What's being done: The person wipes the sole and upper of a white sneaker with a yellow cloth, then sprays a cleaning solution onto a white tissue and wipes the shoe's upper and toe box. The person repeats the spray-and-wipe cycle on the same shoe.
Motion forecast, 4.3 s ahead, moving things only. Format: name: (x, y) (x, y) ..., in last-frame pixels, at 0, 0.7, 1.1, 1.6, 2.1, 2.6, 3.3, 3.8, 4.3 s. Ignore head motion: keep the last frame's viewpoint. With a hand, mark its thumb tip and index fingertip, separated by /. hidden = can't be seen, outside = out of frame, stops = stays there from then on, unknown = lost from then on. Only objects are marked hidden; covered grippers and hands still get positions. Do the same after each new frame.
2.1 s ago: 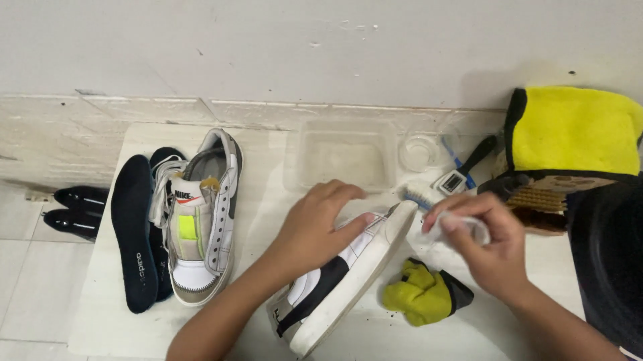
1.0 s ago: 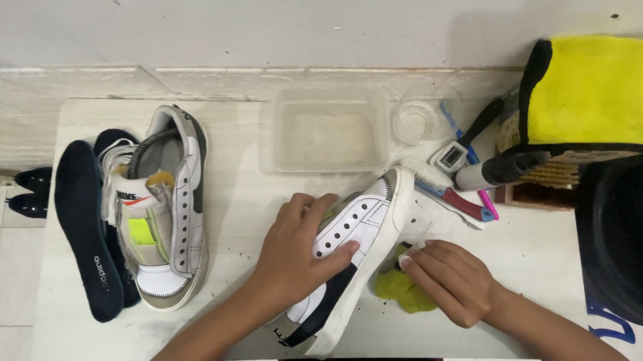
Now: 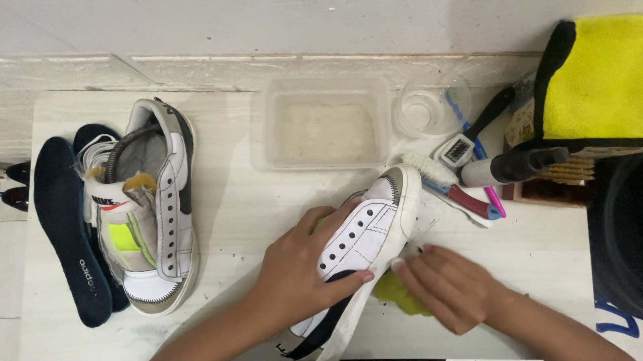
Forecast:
white Nike sneaker with black swoosh: (352, 266) (352, 266) (352, 266) (352, 265) (351, 267) (351, 266) (332, 265) (329, 276) (328, 277)
white tissue: (398, 264) (405, 256) (397, 266) (406, 257) (398, 267) (404, 262) (542, 245) (526, 261) (494, 317)
left hand: (368, 275)/(355, 200) (369, 275)/(356, 200) (373, 276)/(358, 201) (372, 275)/(358, 201) (374, 277)/(358, 202) (373, 276)/(359, 202) (352, 270)/(397, 264) (445, 324)/(431, 270) (472, 325)/(455, 325)
right hand: (415, 292)/(400, 267) (414, 271)/(409, 257) (405, 287)/(400, 273) (414, 270)/(409, 256) (404, 284)/(401, 270) (412, 282)/(406, 266) (548, 238)/(550, 228) (522, 257)/(519, 247) (498, 321)/(487, 314)

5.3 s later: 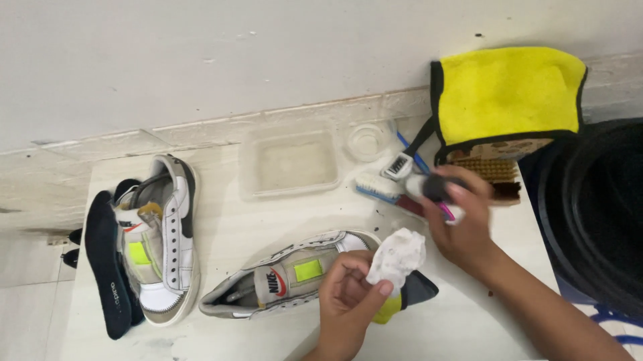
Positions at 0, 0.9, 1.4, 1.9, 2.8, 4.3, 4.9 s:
white tissue: (397, 257) (381, 264) (381, 264) (380, 264) (385, 262) (391, 304) (399, 292)
spray bottle with black nozzle: (430, 188) (410, 252) (411, 252) (411, 254) hidden (503, 206) (503, 206)
left hand: (389, 283)/(372, 279) (378, 283)/(363, 277) (377, 282)/(363, 280) (378, 282)/(364, 279) (376, 278)/(362, 277) (377, 286)/(369, 283) (382, 294)/(390, 280)
right hand: (428, 200)/(452, 189) (397, 271)/(388, 254) (399, 269)/(390, 253) (397, 271)/(387, 254) (412, 259)/(399, 240) (399, 303)/(402, 305) (404, 285)/(403, 288)

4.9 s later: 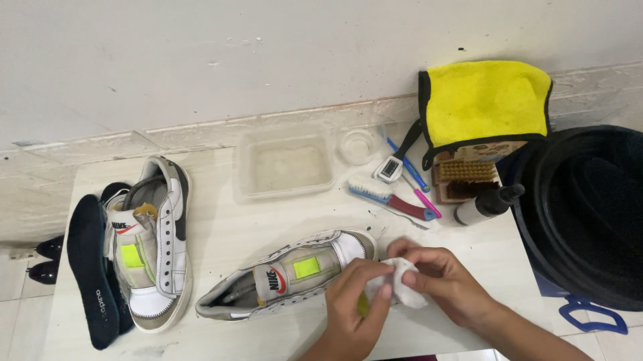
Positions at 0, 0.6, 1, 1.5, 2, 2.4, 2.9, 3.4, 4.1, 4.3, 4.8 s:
white Nike sneaker with black swoosh: (288, 276) (291, 274) (295, 269) (295, 267) (286, 271) (292, 263) (289, 245) (283, 241) (284, 236) stops
white tissue: (400, 282) (416, 228) (401, 237) (398, 268) (408, 249) (405, 237) (386, 238) (376, 257) (379, 256) (376, 257) (382, 256)
left hand: (387, 283)/(393, 270) (370, 258)/(364, 244) (362, 243)/(363, 233) (359, 233)/(362, 216) (358, 270)/(359, 228) (363, 267)/(365, 239) (349, 231)/(343, 222) (332, 221)/(340, 221) stops
right hand: (404, 276)/(402, 279) (412, 232)/(405, 230) (395, 237)/(394, 235) (394, 269)/(387, 269) (404, 245)/(400, 251) (403, 237)/(396, 236) (397, 238)/(389, 237) (386, 262)/(380, 256) (394, 260)/(385, 258) (387, 261)/(380, 259) (395, 258)/(387, 258)

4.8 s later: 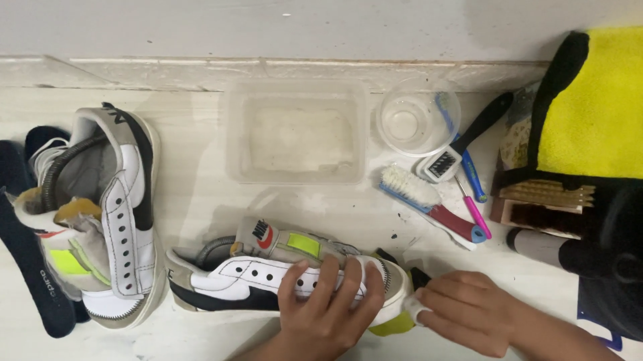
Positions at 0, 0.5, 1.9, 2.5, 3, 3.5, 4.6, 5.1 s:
white Nike sneaker with black swoosh: (288, 279) (287, 276) (288, 280) (287, 282) (287, 281) (287, 289) (281, 291) (283, 296)
white tissue: (415, 309) (411, 308) (416, 309) (412, 308) (412, 298) (412, 303) (391, 320) (395, 319)
left hand: (367, 271)/(370, 272) (366, 270)/(370, 269) (368, 272)/(371, 272) (367, 272)/(371, 273) (364, 276)/(371, 274) (371, 280)/(373, 278) (366, 288)/(368, 277) (367, 293)/(371, 278)
right hand: (435, 322)/(422, 314) (433, 323)/(417, 315) (438, 321)/(425, 314) (431, 324)/(421, 316) (442, 308)/(415, 297) (438, 306)/(416, 302) (419, 341)/(395, 318) (417, 325)/(397, 317)

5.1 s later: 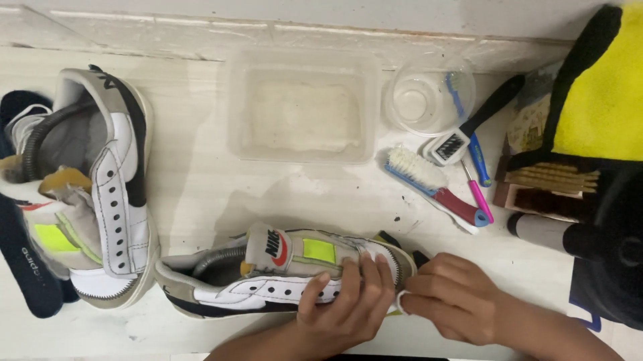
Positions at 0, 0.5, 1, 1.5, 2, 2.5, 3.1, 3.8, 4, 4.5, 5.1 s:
white Nike sneaker with black swoosh: (288, 278) (286, 271) (275, 277) (273, 282) (278, 283) (285, 273) (289, 268) (290, 266) (290, 269) stops
white tissue: (402, 302) (423, 289) (373, 314) (380, 314) (386, 313) (421, 305) (416, 301) (414, 303) (406, 308) (417, 304) (437, 290)
left hand: (377, 276)/(379, 261) (379, 275)/(384, 277) (363, 315)/(363, 331) (354, 306)/(362, 327) (357, 309)/(364, 325) (363, 280)/(375, 266) (379, 258)/(386, 260) (378, 258)/(384, 261) (381, 263)/(385, 259) (377, 259)/(384, 261) (390, 285)/(377, 252)
right hand: (426, 307)/(403, 300) (439, 291)/(423, 288) (393, 327)/(381, 316) (390, 334)/(380, 323) (406, 322)/(389, 312) (441, 303)/(427, 300) (425, 311)/(421, 301) (439, 317)/(417, 307) (419, 314)/(408, 311) (425, 309)/(419, 306) (439, 291)/(435, 288)

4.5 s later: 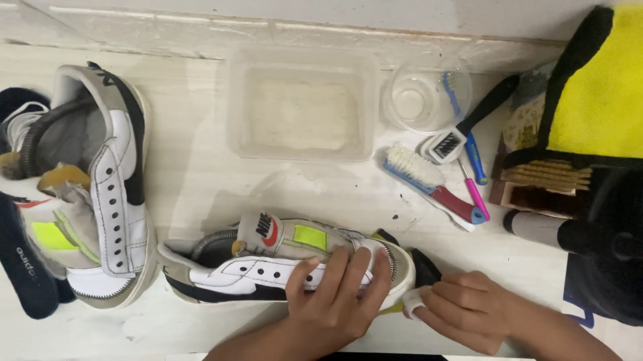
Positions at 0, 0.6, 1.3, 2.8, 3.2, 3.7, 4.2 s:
white Nike sneaker with black swoosh: (287, 268) (283, 270) (271, 266) (266, 267) (266, 267) (266, 269) (267, 261)
white tissue: (413, 302) (433, 287) (392, 299) (392, 297) (396, 295) (388, 296) (414, 280)
left hand: (373, 257)/(380, 259) (386, 282)/(374, 250) (348, 258)/(350, 251) (341, 261)/(345, 253) (340, 258)/(344, 254) (340, 258)/(344, 254) (339, 252)/(343, 249)
right hand: (420, 307)/(415, 303) (435, 289)/(431, 286) (404, 300)/(393, 292) (408, 289)/(394, 293) (411, 293)/(394, 293) (405, 286)/(391, 293) (430, 269)/(424, 276)

